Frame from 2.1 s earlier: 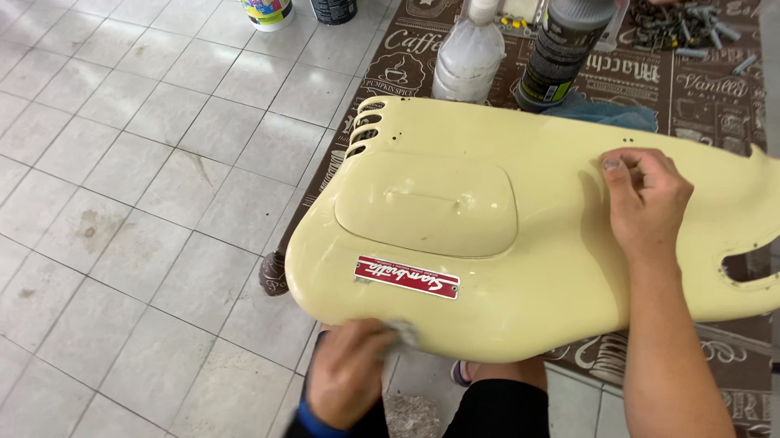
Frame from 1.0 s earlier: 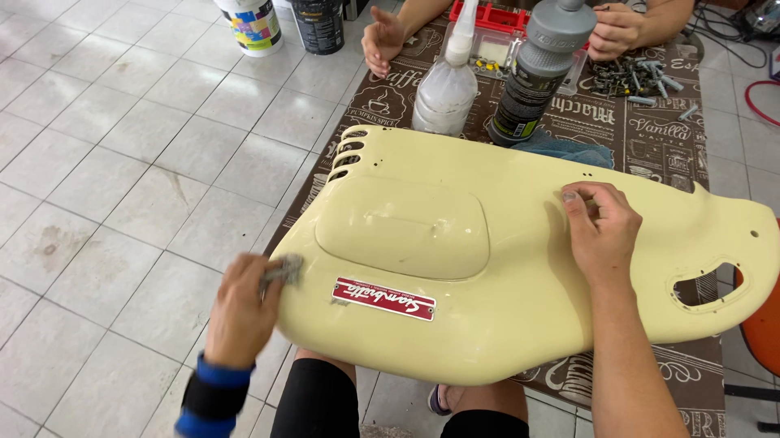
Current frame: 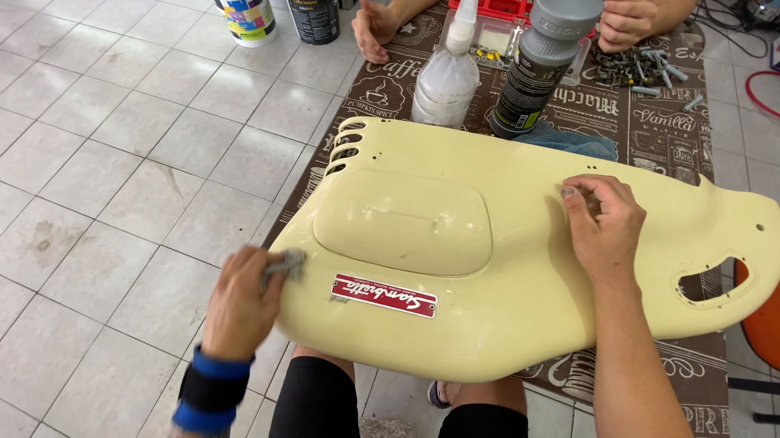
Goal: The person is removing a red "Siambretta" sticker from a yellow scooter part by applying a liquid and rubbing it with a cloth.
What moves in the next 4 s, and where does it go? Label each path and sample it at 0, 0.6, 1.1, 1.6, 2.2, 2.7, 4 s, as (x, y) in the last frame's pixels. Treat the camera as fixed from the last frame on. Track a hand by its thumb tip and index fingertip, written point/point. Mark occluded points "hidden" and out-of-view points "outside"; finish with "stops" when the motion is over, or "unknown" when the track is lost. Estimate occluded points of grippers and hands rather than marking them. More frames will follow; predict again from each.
crumpled grey cloth: (288, 264) (285, 316) (283, 312) (346, 324) (437, 379) (445, 335) (420, 371)
left hand: (279, 273)/(281, 264) (278, 326)/(280, 314) (280, 319)/(279, 318) (310, 326)/(335, 320) (419, 371)/(426, 373) (414, 338)/(424, 345) (399, 363)/(400, 373)

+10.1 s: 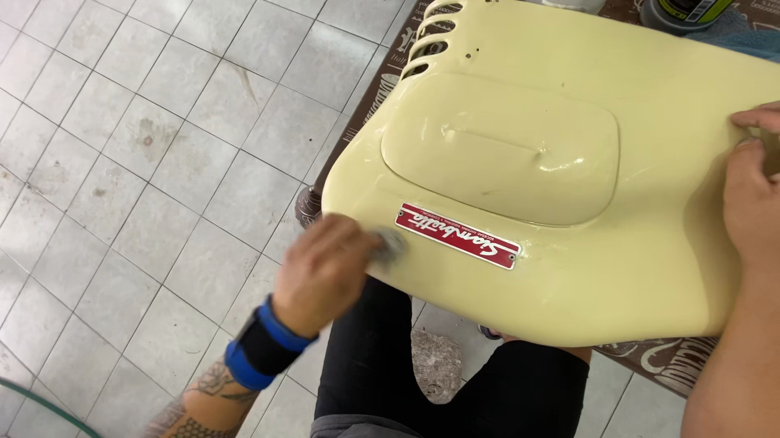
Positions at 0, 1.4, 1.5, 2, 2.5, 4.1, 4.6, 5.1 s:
crumpled grey cloth: (386, 246) (358, 178) (358, 187) (358, 173) (360, 163) (319, 206) (403, 263) (397, 249)
left hand: (367, 249)/(386, 258) (345, 191)/(348, 179) (342, 195)/(347, 187) (342, 181)/(348, 176) (351, 174)/(352, 162) (321, 216)/(319, 210) (374, 262)/(394, 262) (384, 254)/(397, 252)

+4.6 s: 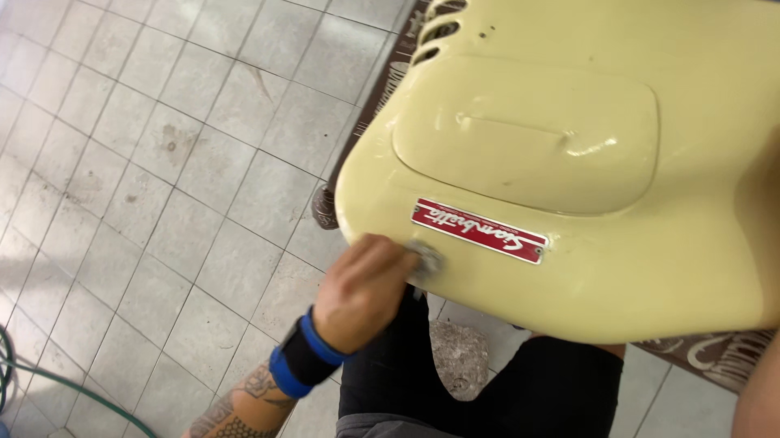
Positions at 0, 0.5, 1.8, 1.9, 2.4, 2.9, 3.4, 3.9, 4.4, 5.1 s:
crumpled grey cloth: (422, 258) (415, 243) (456, 294) (512, 321) (446, 299) (424, 255) (405, 230) (393, 227) (386, 188) (388, 247)
left hand: (391, 258)/(412, 257) (401, 249)/(415, 247) (442, 295)/(444, 309) (491, 316)/(484, 328) (437, 295)/(424, 312) (401, 266)/(424, 262) (383, 239)/(399, 237) (379, 232)/(383, 229) (373, 201)/(382, 195) (374, 252)/(377, 247)

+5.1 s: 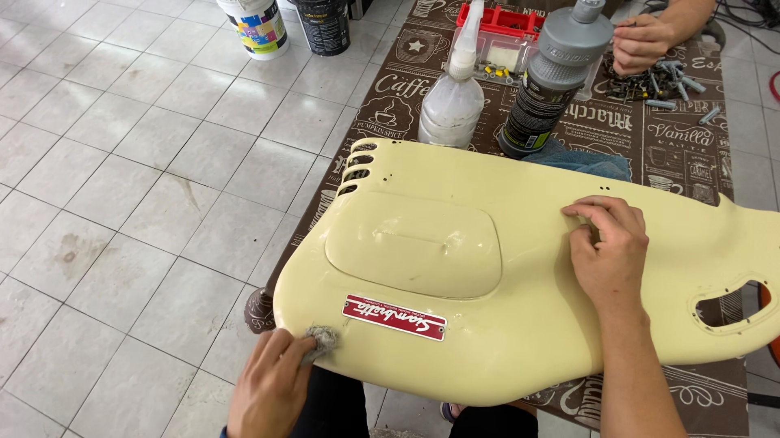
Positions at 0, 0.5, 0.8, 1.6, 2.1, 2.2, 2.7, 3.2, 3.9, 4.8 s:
crumpled grey cloth: (321, 342) (326, 329) (309, 253) (297, 252) (271, 290) (268, 306) (287, 311) (297, 323) (414, 358) (316, 373)
left hand: (308, 348)/(311, 343) (316, 333)/(315, 327) (299, 266)/(303, 261) (291, 262)/(291, 262) (271, 300)/(274, 298) (273, 317)/(270, 316) (280, 325)/(290, 316) (304, 327)/(304, 322) (384, 362)/(403, 360) (309, 377)/(316, 370)

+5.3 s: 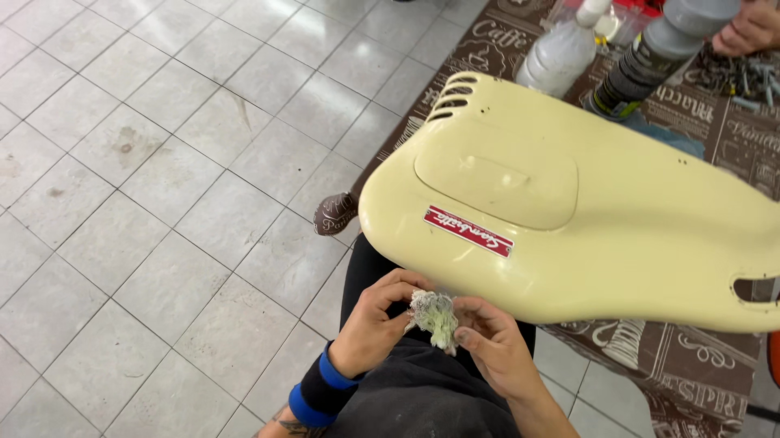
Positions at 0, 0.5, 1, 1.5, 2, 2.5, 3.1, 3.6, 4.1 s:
crumpled grey cloth: (434, 318) (461, 300) (456, 305) (531, 301) (442, 247) (390, 238) (546, 279) (627, 310) (685, 357)
left hand: (416, 309)/(433, 303) (440, 290)/(443, 278) (444, 305)/(424, 312) (437, 312)/(421, 313) (340, 226)/(342, 242) (301, 236)/(316, 253) (369, 240)/(377, 256) (358, 203)/(367, 195) (386, 184)/(395, 170)
right hand: (457, 332)/(448, 308) (467, 308)/(468, 296) (480, 310)/(474, 297) (531, 314)/(541, 298) (414, 310)/(427, 258) (387, 300)/(387, 253) (493, 321)/(518, 284) (607, 321)/(628, 310) (677, 374)/(707, 367)

